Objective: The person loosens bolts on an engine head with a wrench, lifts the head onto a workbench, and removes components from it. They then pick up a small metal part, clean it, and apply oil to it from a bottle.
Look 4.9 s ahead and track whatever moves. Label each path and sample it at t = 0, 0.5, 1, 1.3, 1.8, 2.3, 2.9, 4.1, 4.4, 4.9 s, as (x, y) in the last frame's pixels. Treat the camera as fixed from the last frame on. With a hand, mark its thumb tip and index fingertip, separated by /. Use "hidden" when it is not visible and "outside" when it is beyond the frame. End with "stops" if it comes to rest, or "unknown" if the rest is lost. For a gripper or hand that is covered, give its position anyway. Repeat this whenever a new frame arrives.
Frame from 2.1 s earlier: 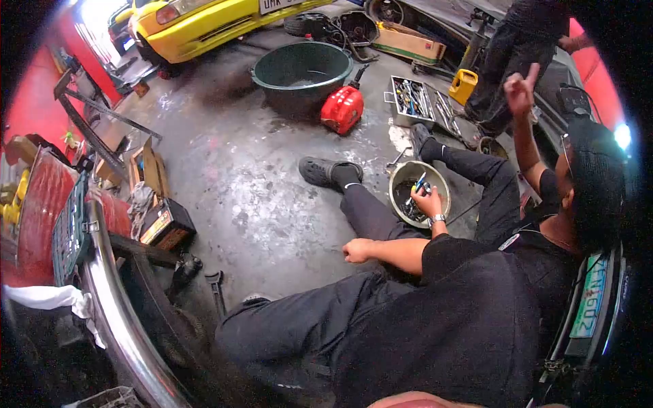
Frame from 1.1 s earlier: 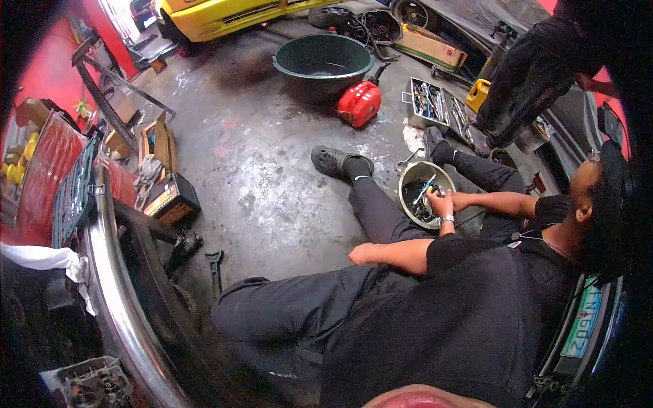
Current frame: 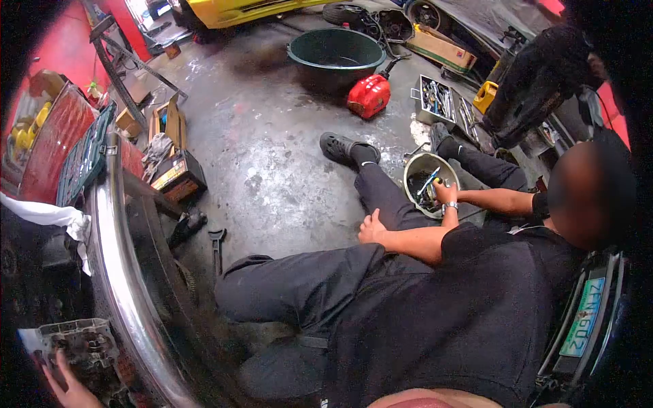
right hand: (364, 242)/(363, 234) (363, 245)/(364, 241) (353, 233)/(350, 227) (363, 233)/(362, 229) (274, 266)/(274, 257) (294, 264)/(295, 259) (303, 263)/(304, 259) (100, 320)/(99, 310) (90, 313)/(89, 306) (99, 314)/(94, 306)

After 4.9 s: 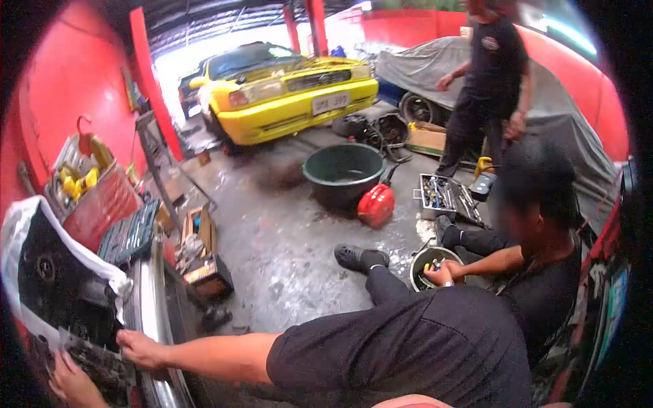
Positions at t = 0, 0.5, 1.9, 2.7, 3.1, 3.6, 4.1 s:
silver open-ended wrench: hidden hidden hidden hidden outside (66, 386) (119, 405)
left hand: (68, 351)/(54, 350) (70, 342)/(65, 343) unknown
right hand: (126, 351)/(123, 343) (131, 353)/(126, 343) (82, 359)/(81, 344) (109, 346)/(112, 347) (122, 350)/(123, 347) (124, 345)/(127, 346) (118, 351)/(112, 346)

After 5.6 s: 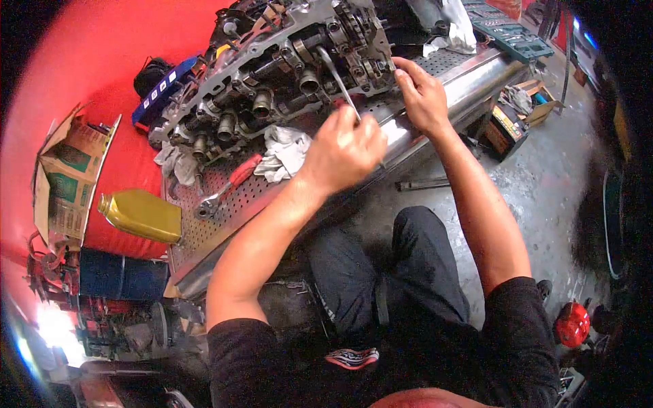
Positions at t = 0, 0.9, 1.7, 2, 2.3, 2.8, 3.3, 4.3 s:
silver open-ended wrench: (352, 107) (256, 14) (281, 144) (291, 190) (300, 228) (281, 173) (276, 93) (297, 80)
left hand: (370, 142)/(369, 139) outside unknown

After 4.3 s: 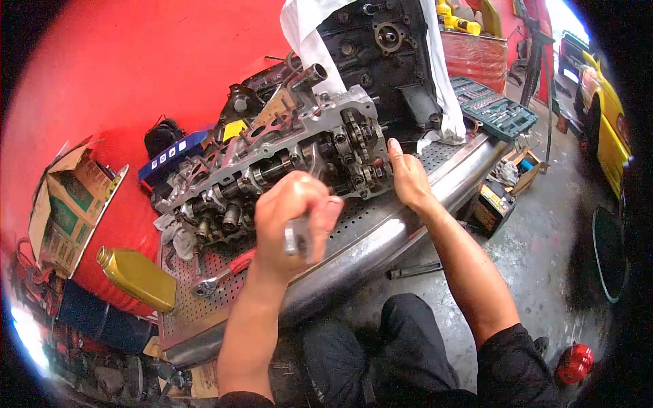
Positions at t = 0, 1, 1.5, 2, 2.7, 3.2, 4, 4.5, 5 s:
silver open-ended wrench: (306, 199) (349, 206) (305, 187) (345, 239) (285, 168) (301, 195) (292, 175) (373, 216) (395, 185)
left hand: (338, 198)/(318, 208) (370, 235)/(364, 235) (334, 180)/(323, 192) (385, 263)/(362, 269) (304, 137)/(307, 169) (323, 183)/(316, 208) (320, 157)/(304, 187) (396, 214)/(377, 236) (416, 197)/(410, 204)
right hand: (394, 140)/(382, 166) (398, 148)/(389, 168) (399, 149)/(393, 170) (398, 148)/(390, 166) (398, 150)/(392, 170) (397, 150)/(392, 169) (398, 150)/(392, 167) (400, 150)/(392, 171) (427, 145)/(409, 147)

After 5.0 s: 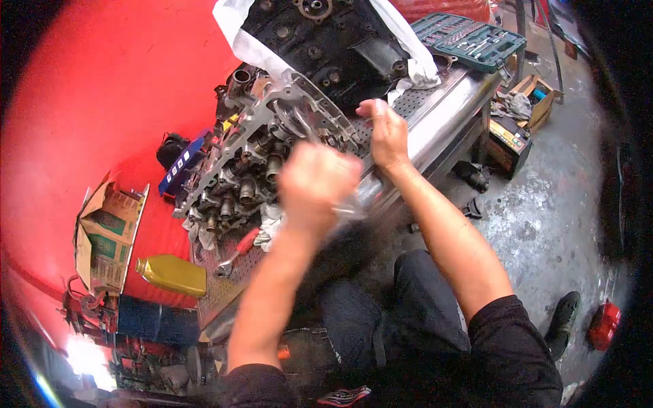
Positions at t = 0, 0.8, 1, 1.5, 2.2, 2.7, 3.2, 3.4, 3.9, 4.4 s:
silver open-ended wrench: (322, 158) (241, 92) (244, 91) (243, 93) (361, 210) (264, 140) (352, 185) (272, 164) (335, 172) (280, 157)
left hand: (350, 164)/(343, 172) (252, 60)/(251, 86) (248, 59)/(247, 86) (228, 60)/(229, 88) (384, 216)/(371, 228) (276, 113)/(276, 141) (370, 193)/(363, 197) (291, 147)/(293, 167) (360, 184)/(353, 189) (287, 143)/(290, 158)

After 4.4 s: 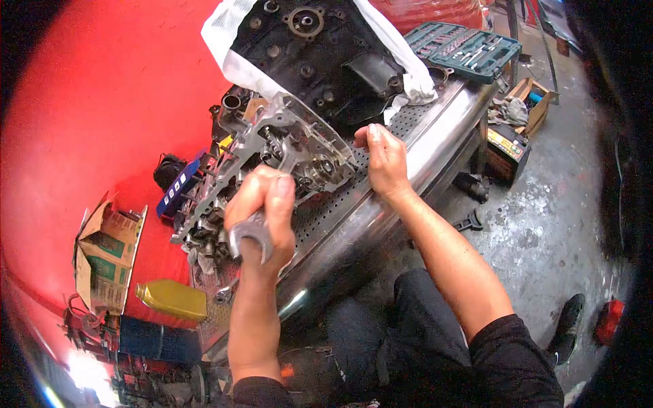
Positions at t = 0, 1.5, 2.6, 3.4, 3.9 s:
silver open-ended wrench: (271, 194) (289, 195) (359, 229) (347, 226) (254, 171)
left hand: (278, 179)/(282, 194) (315, 168)/(314, 186) (383, 239)/(374, 246) (366, 225)/(355, 238) (267, 148)/(267, 180)
right hand: (371, 126)/(360, 139) (370, 127)/(359, 139) (384, 124)/(368, 130) (381, 123)/(366, 131) (379, 125)/(364, 134)

